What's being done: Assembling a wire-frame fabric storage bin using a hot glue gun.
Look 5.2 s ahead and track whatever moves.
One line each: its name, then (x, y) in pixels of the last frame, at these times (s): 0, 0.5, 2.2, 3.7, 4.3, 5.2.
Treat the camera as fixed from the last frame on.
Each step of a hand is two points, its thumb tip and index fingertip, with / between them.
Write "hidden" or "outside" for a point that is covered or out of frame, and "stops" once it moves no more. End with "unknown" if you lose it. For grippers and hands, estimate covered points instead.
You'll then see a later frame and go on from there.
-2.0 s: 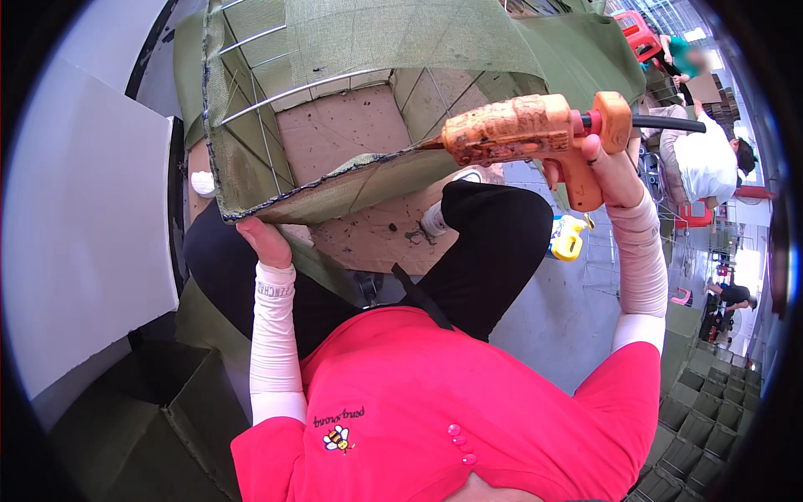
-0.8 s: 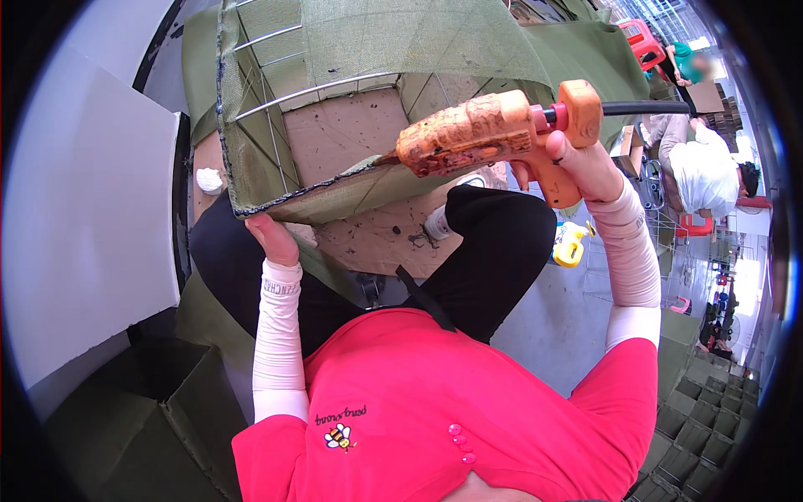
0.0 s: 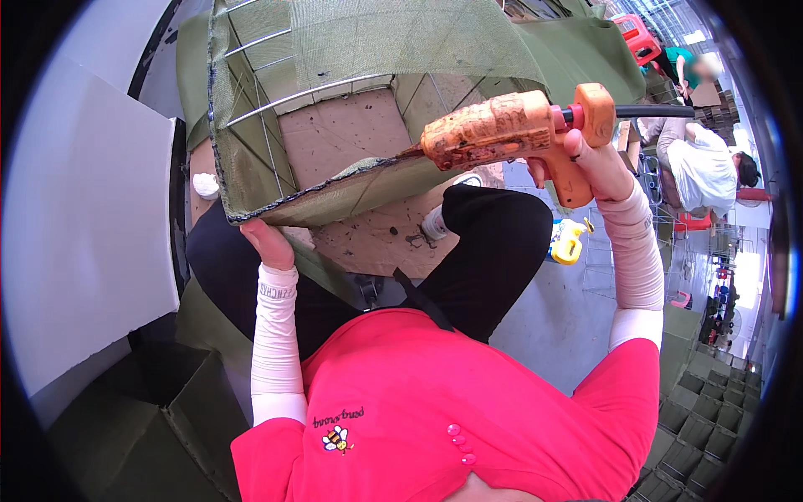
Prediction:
orange hot glue gun: (522, 132) (533, 134) (557, 139) (568, 140) (571, 140) (619, 150)
green fabric wire-frame bin: (353, 115) (354, 115) hidden hidden (360, 118) (377, 136)
right hand: (579, 139)/(522, 135) (575, 139)/(531, 131) (586, 136)/(547, 136) (596, 136)/(555, 139) (595, 136)/(557, 139) (630, 167)/(588, 160)

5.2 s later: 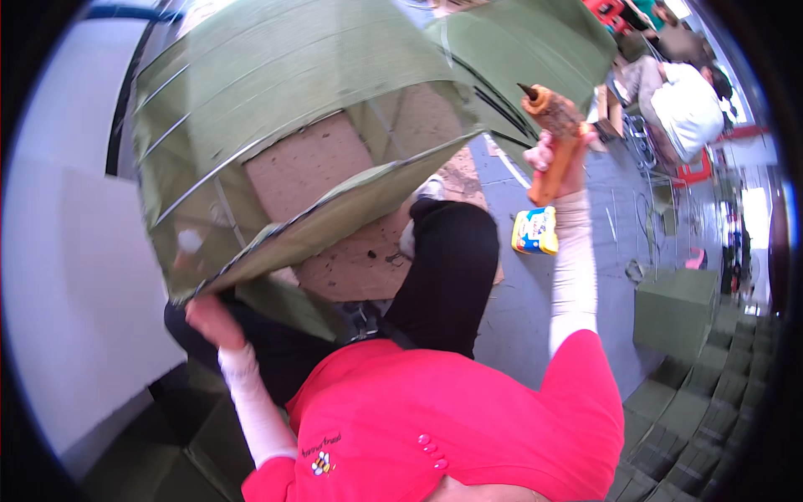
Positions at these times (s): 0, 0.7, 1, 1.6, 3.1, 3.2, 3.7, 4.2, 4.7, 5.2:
orange hot glue gun: (558, 128) (474, 219) (474, 219) hidden hidden hidden hidden hidden hidden hidden
green fabric wire-frame bin: (314, 176) (296, 188) stops
green mesh fabric sheet: (307, 63) (283, 62) (302, 60) (265, 104) (264, 106) (262, 106) (288, 92) (284, 106) stops
left hand: (185, 303)/(178, 271) (158, 147)/(162, 168) (186, 135)/(179, 152) (128, 260)/(137, 263) (165, 267)/(155, 264) (166, 268)/(157, 265) (142, 237)/(142, 244) (137, 81)/(139, 91) (144, 77)/(143, 79) (145, 75)/(143, 79)
right hand: (591, 139)/(541, 143) (497, 180)/(489, 189) (475, 76)/(437, 96) (478, 73)/(471, 68) (484, 89)/(483, 86) (484, 88)/(483, 86) (487, 89)/(481, 83) (504, 77)/(497, 92) (493, 90)/(498, 90) (496, 96)/(499, 96)

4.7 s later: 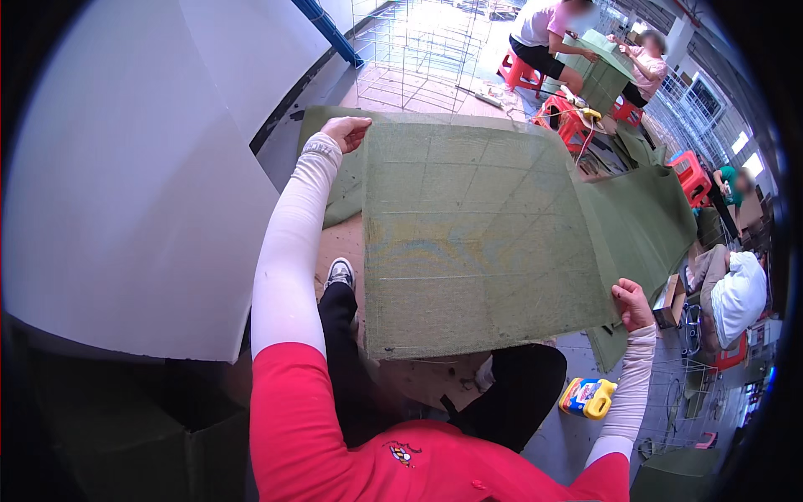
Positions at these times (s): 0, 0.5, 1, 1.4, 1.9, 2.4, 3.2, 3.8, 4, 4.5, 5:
left hand: (369, 119)/(367, 119) (372, 119)/(368, 120) (340, 139)/(343, 141) (388, 371)/(394, 321) (353, 360)/(359, 356) (350, 355)/(354, 350) (349, 351)/(356, 349) (409, 365)/(413, 342) (410, 370)/(411, 344) (437, 371)/(435, 337) (398, 367)/(378, 332)
right hand: (614, 287)/(617, 288) (615, 292)/(616, 292) (641, 275)/(634, 267) (480, 394)/(491, 325) (443, 400)/(456, 337) (427, 405)/(439, 338) (423, 407)/(436, 343) (408, 401)/(421, 342) (422, 404)/(445, 342) (442, 388)/(464, 333) (438, 395)/(467, 335)

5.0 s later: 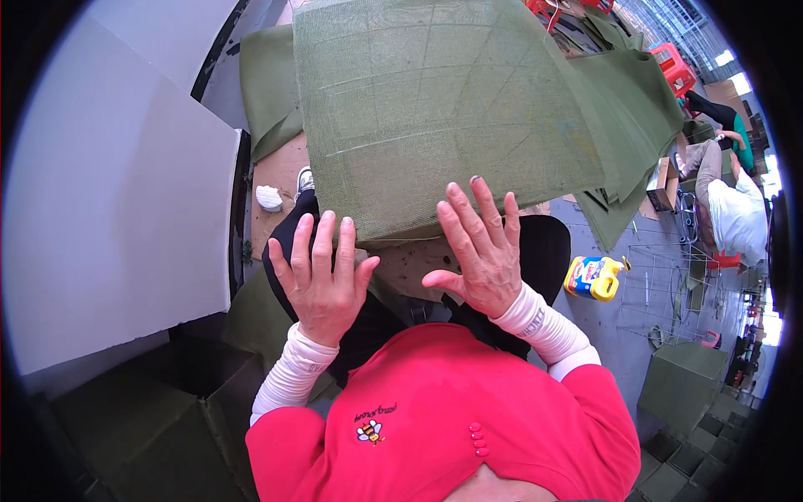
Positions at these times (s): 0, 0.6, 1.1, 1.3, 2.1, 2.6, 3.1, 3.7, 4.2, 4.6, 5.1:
left hand: (374, 256)/(341, 220) (333, 260)/(317, 233) (391, 276)/(352, 232) (444, 260)/(420, 209) (423, 232)/(425, 212) (419, 231)/(422, 212) (438, 239)/(421, 195) (438, 241)/(421, 202) (435, 240)/(418, 198) (495, 236)/(493, 191) (499, 230)/(494, 186)
right hand: (426, 281)/(445, 202) (345, 300)/(339, 230) (426, 289)/(455, 209) (443, 263)/(465, 197) (461, 224)/(463, 202) (450, 237)/(454, 196) (440, 248)/(462, 183) (501, 224)/(532, 166) (576, 192)/(606, 156) (504, 237)/(515, 177) (513, 227)/(530, 169)

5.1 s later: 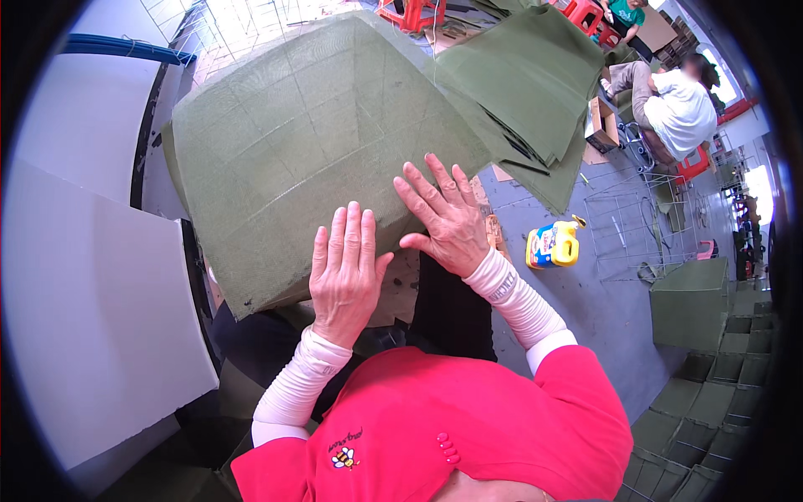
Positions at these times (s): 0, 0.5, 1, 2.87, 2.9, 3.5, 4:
left hand: (387, 251)/(364, 212) (354, 244)/(325, 202) (158, 134)/(171, 140) (184, 109)/(186, 111) (195, 99)/(197, 101) (231, 93)/(227, 72) (220, 98)/(211, 76)
right hand: (400, 243)/(400, 180) (468, 146)/(480, 105) (440, 45)/(434, 56) (374, 24)/(388, 28) (390, 22)/(404, 26) (325, 44)/(325, 27) (408, 49)/(400, 25)

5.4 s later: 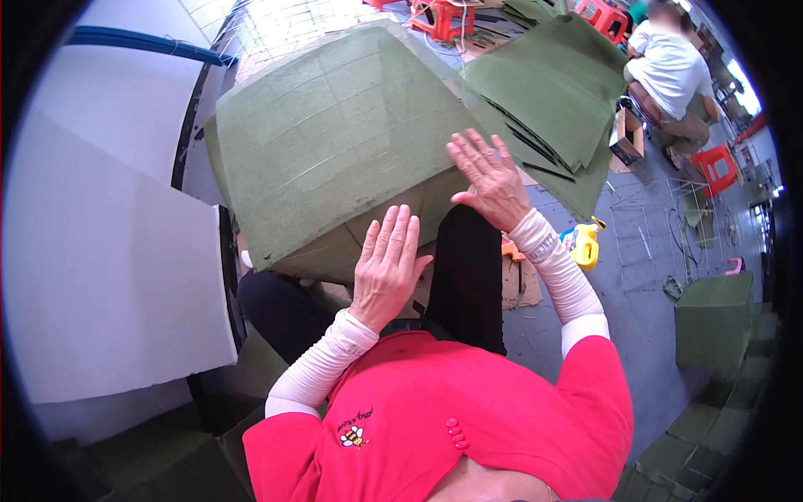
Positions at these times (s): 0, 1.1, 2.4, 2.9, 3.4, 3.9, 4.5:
orange hot glue gun: (512, 248) (512, 248) (512, 248) (512, 248) (512, 248) (512, 248) (517, 265)
left hand: (425, 256)/(411, 217) (318, 274)/(318, 269) (347, 307)/(338, 291) (352, 251)/(326, 215) (386, 229)/(366, 190) (445, 208)/(437, 165) (406, 246)/(394, 244)
right hand: (453, 200)/(456, 144) (370, 259)/(349, 201) (352, 279)/(319, 249) (386, 228)/(384, 168) (456, 185)/(471, 131) (511, 190)/(525, 167) (488, 256)/(493, 271)

